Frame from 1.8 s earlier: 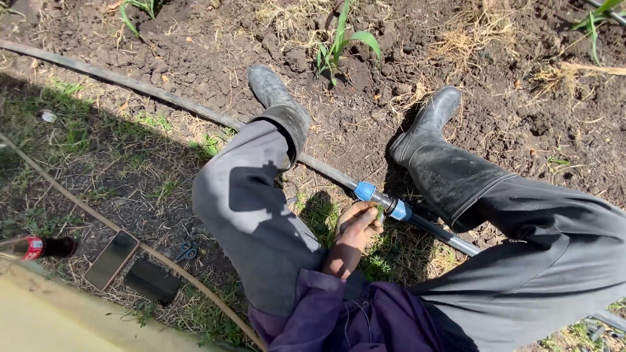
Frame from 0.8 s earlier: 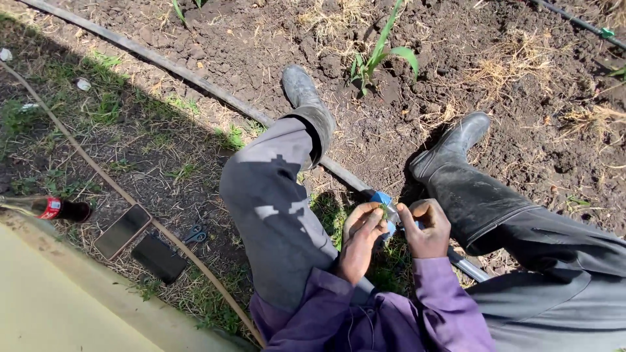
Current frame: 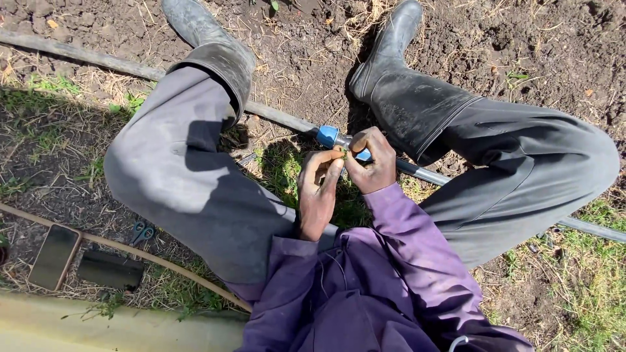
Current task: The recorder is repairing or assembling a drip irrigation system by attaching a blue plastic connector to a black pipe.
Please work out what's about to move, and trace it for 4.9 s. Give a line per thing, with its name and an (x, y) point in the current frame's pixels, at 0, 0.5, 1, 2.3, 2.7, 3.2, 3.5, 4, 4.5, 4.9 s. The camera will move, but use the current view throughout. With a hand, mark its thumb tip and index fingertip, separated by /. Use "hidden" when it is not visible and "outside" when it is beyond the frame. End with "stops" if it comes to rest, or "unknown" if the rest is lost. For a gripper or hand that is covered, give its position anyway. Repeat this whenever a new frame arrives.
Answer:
small wad of green leaves: (345, 154) (343, 154) (345, 157) (326, 159) (328, 161) (334, 154) (331, 158) (330, 151) (335, 151) (335, 150)
left hand: (338, 163)/(338, 154) (336, 161)/(334, 154) (342, 167)/(341, 153) (318, 153)/(327, 159) (322, 155)/(333, 149) (330, 155)/(336, 147) (326, 154)/(327, 150) (322, 152)/(327, 142) (333, 156)/(334, 145) (329, 155)/(331, 146)
right hand: (347, 151)/(360, 150) (345, 153)/(356, 152) (346, 155)/(352, 144) (334, 159)/(343, 159) (334, 161)/(342, 156) (340, 155)/(358, 160) (333, 164)/(343, 160) (337, 154)/(351, 153) (342, 152)/(365, 159) (344, 147)/(361, 156)

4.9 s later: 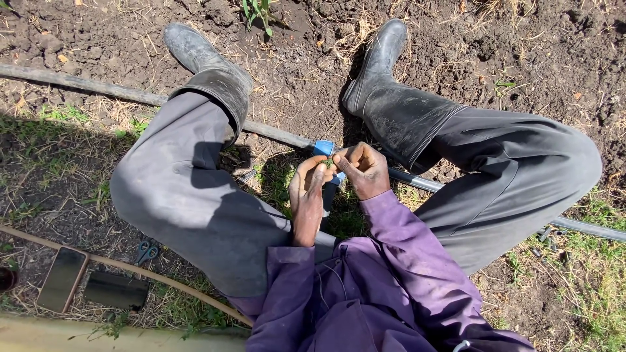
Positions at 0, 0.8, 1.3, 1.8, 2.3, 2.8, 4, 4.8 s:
right hand: (337, 159)/(354, 166) (334, 159)/(330, 173) (329, 166)/(328, 177) (324, 171)/(330, 185) (335, 163)/(326, 173) (337, 160)/(332, 172) (338, 158)/(329, 171) (337, 158)/(326, 174)

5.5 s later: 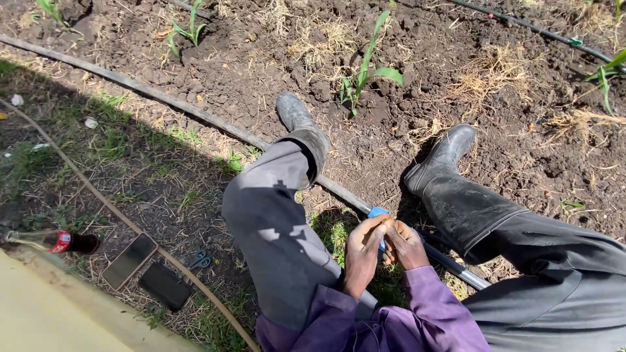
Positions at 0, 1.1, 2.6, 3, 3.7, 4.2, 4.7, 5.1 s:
small wad of green leaves: (385, 224) (389, 222) (398, 232) (399, 232) (386, 224) (400, 234) (400, 236) (394, 234)
left hand: (381, 225)/(386, 217) (386, 227)/(387, 221) (391, 234)/(392, 227) (394, 236)/(393, 227) (383, 230)/(383, 224) (394, 239)/(396, 231) (394, 235)/(399, 227) (394, 235)/(404, 233)
right hand: (388, 226)/(385, 234) (391, 223)/(400, 227) (400, 227)/(414, 222) (398, 228)/(413, 221) (394, 226)/(413, 220) (397, 231)/(413, 222) (395, 229)/(415, 221) (391, 230)/(410, 215)

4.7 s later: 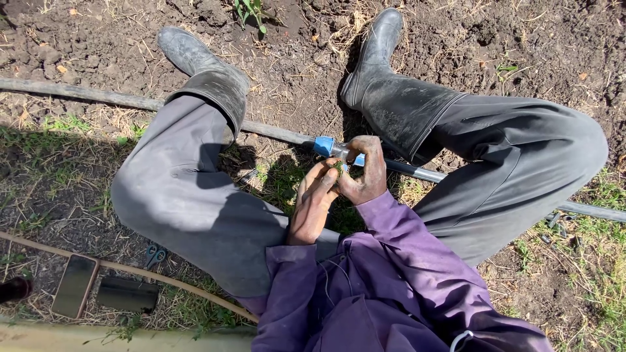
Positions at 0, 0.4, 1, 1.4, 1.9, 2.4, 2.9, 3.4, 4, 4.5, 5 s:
left hand: (331, 171)/(336, 158) (333, 168)/(344, 162) (323, 164)/(335, 150) (331, 170)/(331, 148) (341, 172)/(344, 162) (337, 172)/(348, 156) (340, 169)/(347, 159) (337, 169)/(348, 157) (339, 171)/(345, 161) (335, 173)/(331, 147) (339, 170)/(348, 165)
right hand: (333, 161)/(350, 147) (330, 162)/(345, 140) (333, 160)/(342, 137) (328, 162)/(341, 135) (334, 166)/(348, 134) (344, 166)/(350, 132) (337, 171)/(341, 138) (342, 168)/(346, 134) (336, 168)/(341, 139) (336, 164)/(349, 136) (335, 165)/(349, 139)

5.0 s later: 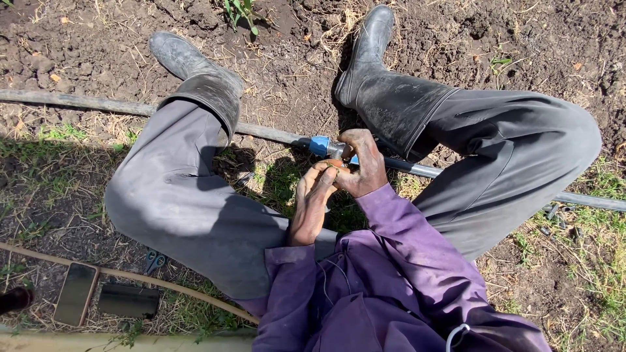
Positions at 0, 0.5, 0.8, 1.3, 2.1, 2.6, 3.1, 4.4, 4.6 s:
left hand: (332, 170)/(341, 164) (328, 167)/(338, 159) (315, 167)/(321, 156) (331, 171)/(326, 163) (319, 168)/(321, 163) (319, 170)/(320, 165) (319, 170)/(321, 164) (326, 172)/(316, 153) (327, 173)/(322, 155)
right hand: (328, 165)/(342, 138) (331, 162)/(341, 138) (331, 157)/(343, 137) (323, 157)/(344, 136) (320, 160)/(343, 139) (331, 156)/(342, 140) (329, 158)/(343, 140) (325, 161)/(329, 145) (326, 162)/(331, 144)

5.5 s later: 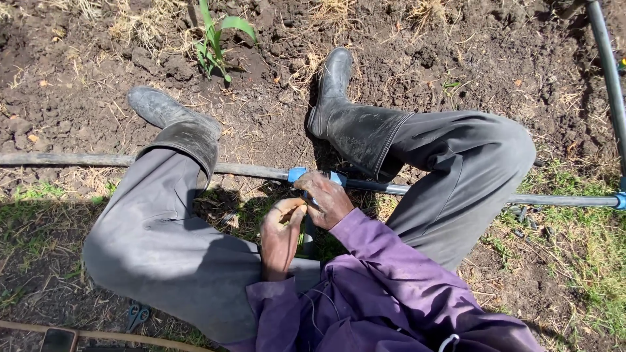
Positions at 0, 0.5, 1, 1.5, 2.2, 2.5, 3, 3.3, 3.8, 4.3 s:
left hand: (302, 207)/(302, 202) (298, 206)/(294, 197) (287, 202)/(282, 193) (297, 202)/(298, 193) (306, 199)/(303, 192) stops
right hand: (305, 200)/(299, 184) (305, 200)/(296, 183) (303, 191)/(311, 170) (301, 191)/(313, 173) (300, 188)/(314, 171) (301, 191)/(310, 176) (307, 193)/(307, 180) (306, 192)/(307, 179) stops

